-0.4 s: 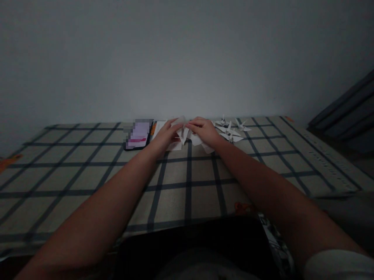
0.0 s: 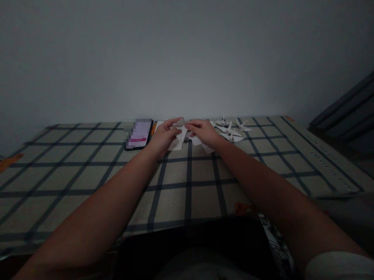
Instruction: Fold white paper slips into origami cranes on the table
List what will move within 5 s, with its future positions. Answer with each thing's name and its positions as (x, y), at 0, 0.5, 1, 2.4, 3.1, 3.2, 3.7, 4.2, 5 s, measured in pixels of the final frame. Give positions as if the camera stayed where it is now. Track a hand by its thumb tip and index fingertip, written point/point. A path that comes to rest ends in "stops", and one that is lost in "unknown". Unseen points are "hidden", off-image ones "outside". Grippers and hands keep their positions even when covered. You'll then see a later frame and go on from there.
partly folded white origami paper: (182, 131) (185, 127) (185, 129) (185, 130) (186, 136) stops
left hand: (182, 132)/(183, 120) (178, 119)/(184, 123) (185, 124)/(185, 127) (185, 127)/(185, 124) (187, 132)/(185, 136) (187, 132)/(185, 136) (188, 135)/(186, 137) (189, 135)/(186, 139) (188, 131)/(187, 135)

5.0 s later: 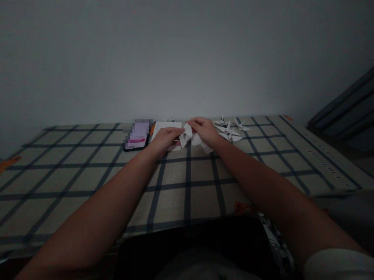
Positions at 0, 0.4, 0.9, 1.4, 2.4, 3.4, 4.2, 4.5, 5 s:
partly folded white origami paper: (186, 135) (184, 132) (183, 132) (184, 132) (187, 135) (186, 129) (187, 127) (188, 126) (185, 128)
left hand: (187, 131)/(186, 135) (185, 127)/(185, 130) (184, 126)/(182, 128) (185, 128)/(182, 130) (186, 130)/(187, 131) (185, 131)/(181, 118) stops

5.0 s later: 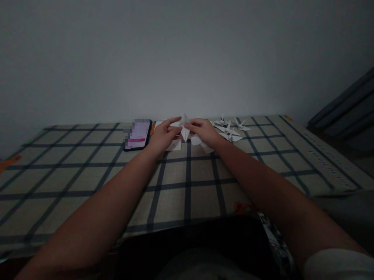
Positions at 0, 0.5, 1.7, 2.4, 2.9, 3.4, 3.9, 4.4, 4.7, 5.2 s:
left hand: (184, 128)/(180, 119) (178, 126)/(179, 124) (183, 125)/(181, 131) (186, 127)/(184, 133) (186, 130)/(182, 136) (187, 131)/(180, 140) (189, 133)/(182, 143) (189, 132)/(183, 141) (189, 132)/(183, 140) (180, 124)/(180, 130)
right hand: (184, 125)/(185, 127) (188, 126)/(183, 124) (184, 126)/(186, 127) (184, 128)/(186, 130) (183, 125)/(190, 130) (183, 125)/(189, 132) (186, 121)/(190, 129) (185, 124)/(188, 128) (185, 122)/(189, 127) (185, 126)/(183, 119)

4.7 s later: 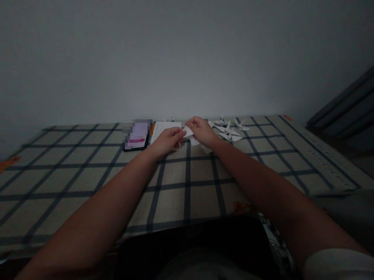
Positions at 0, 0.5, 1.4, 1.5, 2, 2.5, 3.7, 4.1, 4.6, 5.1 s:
partly folded white origami paper: (188, 131) (181, 125) (181, 128) (182, 128) (186, 127) (184, 129) (184, 130) (183, 130) (182, 128) (177, 128)
left hand: (189, 132)/(182, 140) (179, 125)/(180, 130) (180, 126)/(183, 127) (180, 128)/(183, 127) (185, 132)/(184, 129) (185, 128)/(184, 131) (183, 128)/(180, 128) (181, 127)/(178, 124) (181, 128)/(174, 116) (179, 124)/(172, 115)
right hand: (185, 122)/(188, 127) (184, 126)/(182, 119) (184, 126)/(182, 121) (185, 125)/(183, 123) (186, 122)/(187, 126) (185, 126)/(187, 123) (184, 125)/(186, 128) (185, 124)/(184, 125) (184, 126)/(183, 118) (182, 133)/(180, 127)

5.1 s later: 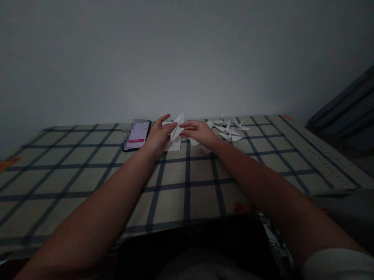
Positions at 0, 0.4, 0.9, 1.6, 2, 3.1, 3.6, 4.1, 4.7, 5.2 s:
partly folded white origami paper: (177, 128) (178, 124) (180, 125) (180, 127) (180, 127) (183, 130) (182, 131) (182, 128) (184, 127) (185, 128)
left hand: (178, 124)/(172, 115) (180, 128)/(178, 122) (177, 125)/(176, 126) (181, 129)/(179, 132) (181, 129)/(179, 131) (185, 133)/(183, 135) (183, 133)/(182, 135) (183, 131)/(181, 134) (185, 132)/(185, 134) (183, 134)/(182, 136)
right hand: (182, 133)/(179, 127) (182, 132)/(178, 130) (184, 131)/(180, 130) (183, 132)/(180, 131) (183, 131)/(181, 131) (185, 129)/(185, 131) (184, 128)/(187, 125) (184, 125)/(186, 126) (185, 123)/(189, 128) (184, 126)/(187, 129)

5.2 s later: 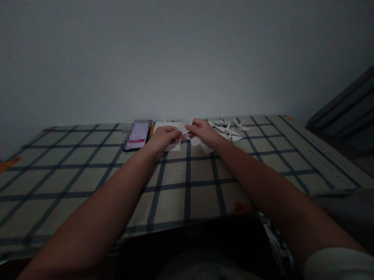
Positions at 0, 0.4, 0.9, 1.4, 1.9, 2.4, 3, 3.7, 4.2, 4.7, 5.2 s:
partly folded white origami paper: (185, 128) (187, 125) (185, 125) (183, 127) (183, 129) stops
left hand: (184, 134)/(183, 136) (186, 130)/(182, 134) (181, 128)/(177, 132) (183, 128)/(178, 131) (183, 128)/(178, 132) (182, 128)/(177, 134) (181, 125)/(179, 132) (181, 132)/(183, 125) (182, 133)/(178, 122) (183, 130)/(177, 118) (182, 128)/(176, 115)
right hand: (184, 127)/(187, 129) (186, 123)/(190, 127) (184, 125)/(186, 128) (184, 127)/(185, 129) (184, 126)/(185, 126) (186, 127)/(189, 127) (183, 129)/(184, 132) (183, 134)/(182, 133) (184, 135)/(183, 136) (183, 135)/(183, 136) (184, 131)/(184, 132)

